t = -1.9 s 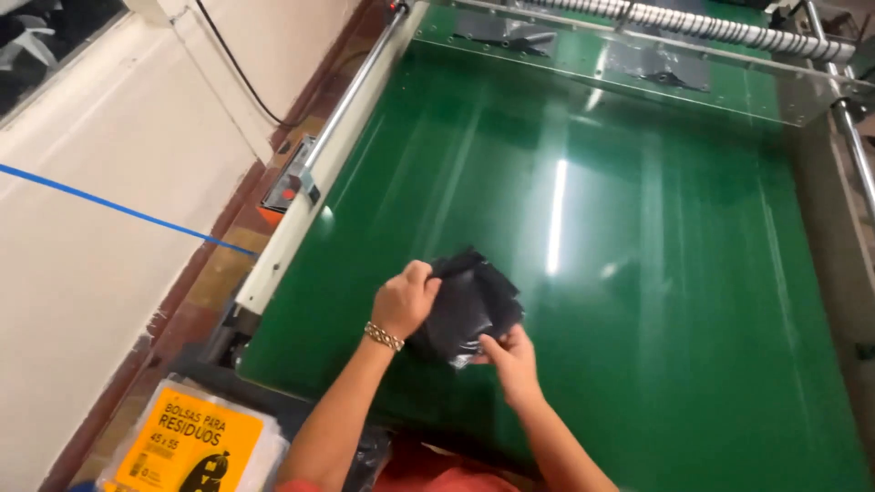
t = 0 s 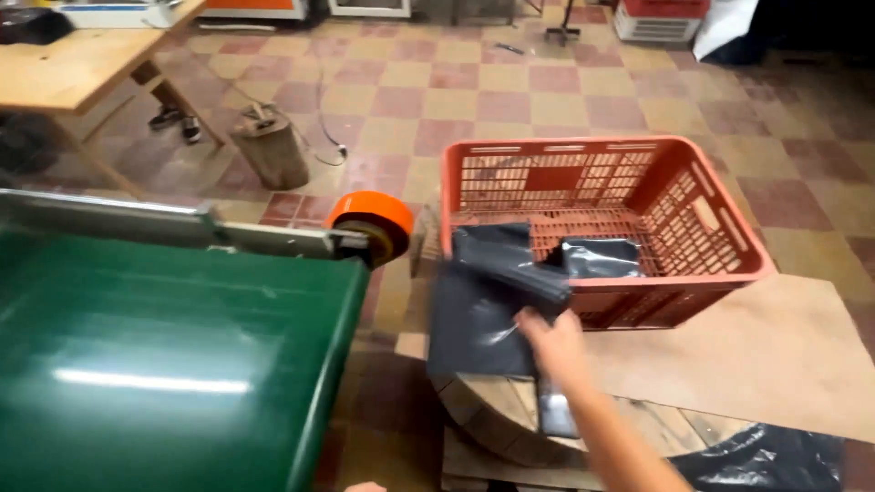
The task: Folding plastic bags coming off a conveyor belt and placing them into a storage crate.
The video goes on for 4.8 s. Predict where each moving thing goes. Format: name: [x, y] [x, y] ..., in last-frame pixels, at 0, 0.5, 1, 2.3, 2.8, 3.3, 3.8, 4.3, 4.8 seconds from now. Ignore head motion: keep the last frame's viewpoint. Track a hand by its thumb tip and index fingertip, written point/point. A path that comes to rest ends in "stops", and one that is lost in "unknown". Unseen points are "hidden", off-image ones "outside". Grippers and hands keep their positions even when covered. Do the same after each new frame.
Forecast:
folded black plastic bag bundle: [492, 314] [607, 257] [595, 268] hidden hidden hidden hidden hidden hidden
right hand: [521, 309]/[524, 310] [616, 251]/[616, 248] [614, 278]/[636, 270] unknown

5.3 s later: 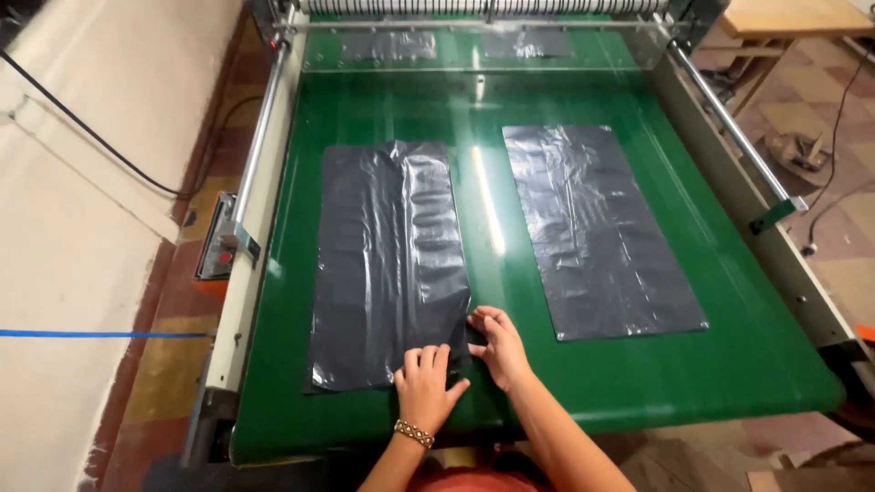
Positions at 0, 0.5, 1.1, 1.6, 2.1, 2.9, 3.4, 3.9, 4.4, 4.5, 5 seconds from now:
black plastic bag: [390, 264] [387, 273] [412, 313] [399, 277] [380, 256] [389, 281] [392, 307] [404, 313] [415, 312] [424, 325] [435, 315]
left hand: [466, 385]/[447, 351] [454, 366]/[443, 347] [367, 415]/[364, 403] [327, 259]/[320, 256] [322, 248]/[296, 243] [305, 279]/[359, 273] [334, 332]/[311, 327] [421, 326]/[389, 296] [384, 380]/[379, 379] [407, 392]/[395, 396] [405, 311]/[394, 318]
right hand: [485, 318]/[479, 311] [468, 327]/[456, 326] [523, 398]/[523, 399] [440, 236]/[443, 233] [423, 222]/[435, 211] [439, 261]/[430, 246] [477, 304]/[466, 301] [400, 322]/[402, 280] [411, 386]/[392, 348] [416, 389]/[403, 374] [453, 335]/[450, 330]

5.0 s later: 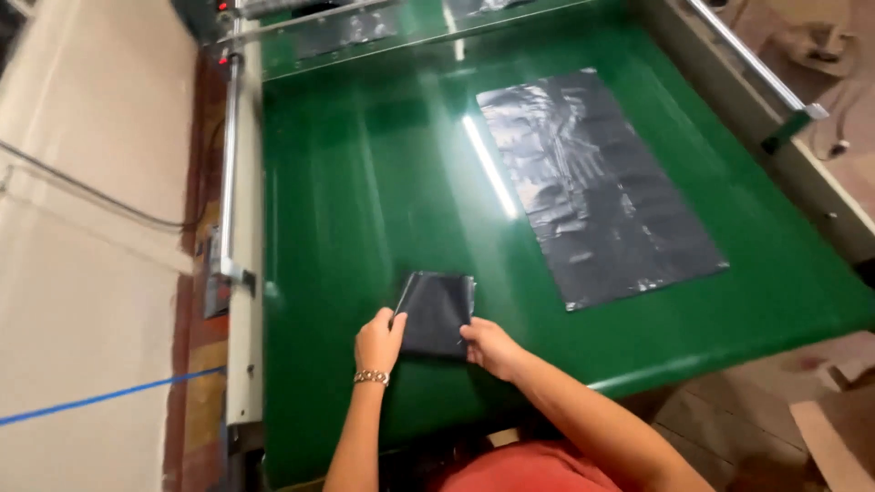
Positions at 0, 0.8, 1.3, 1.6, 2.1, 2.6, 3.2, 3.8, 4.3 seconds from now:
black plastic bag: [595, 187] [578, 191] [595, 210] [582, 277] [547, 265] [553, 262] [556, 276] [562, 269] [591, 300]
left hand: [404, 316]/[396, 324] [643, 335]/[620, 296] [586, 318]/[582, 313] [571, 339]/[564, 334] [500, 211]/[491, 210] [516, 204]/[497, 187] [480, 228]/[519, 229] [548, 297]/[556, 304] [602, 248]/[603, 284]
right hand: [458, 330]/[454, 325] [708, 258]/[714, 266] [735, 266]/[727, 265] [738, 332]/[724, 308] [605, 181]/[606, 176] [589, 182]/[597, 155] [656, 219]/[650, 212] [649, 277]/[633, 255] [639, 327]/[609, 310]

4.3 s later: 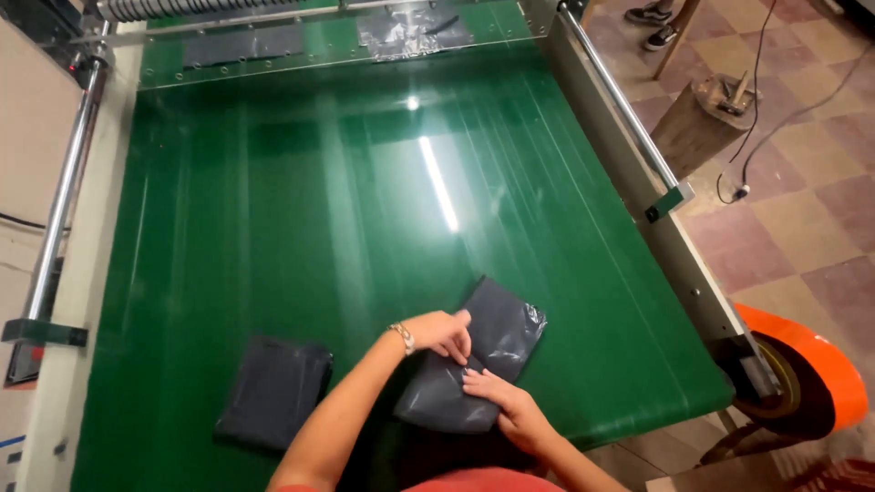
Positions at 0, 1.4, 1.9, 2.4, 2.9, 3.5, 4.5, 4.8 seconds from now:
black plastic bag: [273, 394] [283, 384] [298, 389] [382, 490] outside outside outside outside
black plastic bag: [473, 355] [290, 371] [303, 383] [384, 480] outside outside outside outside
left hand: [469, 316]/[467, 354] [244, 371]/[224, 371] [269, 377]/[247, 371] [367, 483]/[364, 462] outside outside outside outside
right hand: [495, 405]/[464, 389] [298, 390]/[307, 369] [303, 400]/[319, 362] outside/[406, 484] outside outside outside outside

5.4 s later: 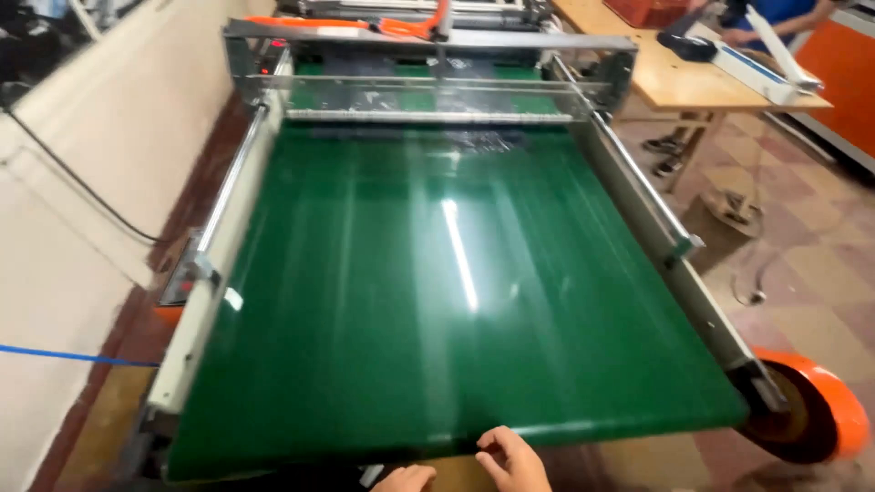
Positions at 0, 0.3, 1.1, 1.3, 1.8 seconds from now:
black plastic bag: [358, 134] [358, 134] [358, 134] [358, 134] [333, 284]
left hand: [436, 490]/[436, 481] [380, 466]/[385, 459] [388, 449]/[372, 401] [397, 440]/[377, 389] [391, 377]/[389, 369]
right hand: [480, 453]/[481, 447] [434, 401]/[436, 387] [427, 357]/[424, 349] [419, 356]/[412, 351] [399, 374]/[387, 350]

